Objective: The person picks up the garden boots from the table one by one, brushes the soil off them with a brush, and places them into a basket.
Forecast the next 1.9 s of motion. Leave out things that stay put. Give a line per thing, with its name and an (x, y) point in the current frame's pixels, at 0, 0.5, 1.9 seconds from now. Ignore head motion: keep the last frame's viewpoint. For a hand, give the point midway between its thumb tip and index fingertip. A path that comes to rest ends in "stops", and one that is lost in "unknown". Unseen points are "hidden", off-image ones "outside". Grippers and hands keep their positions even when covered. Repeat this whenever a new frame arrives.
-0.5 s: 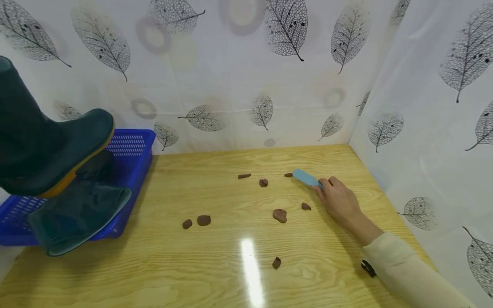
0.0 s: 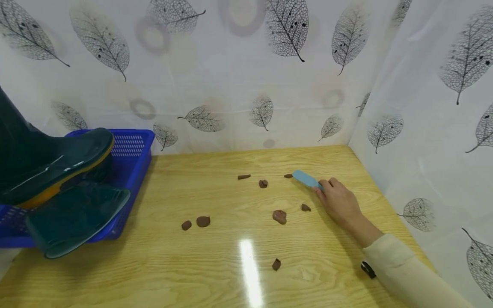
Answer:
dark green rubber boot: hidden (82, 166) (93, 187)

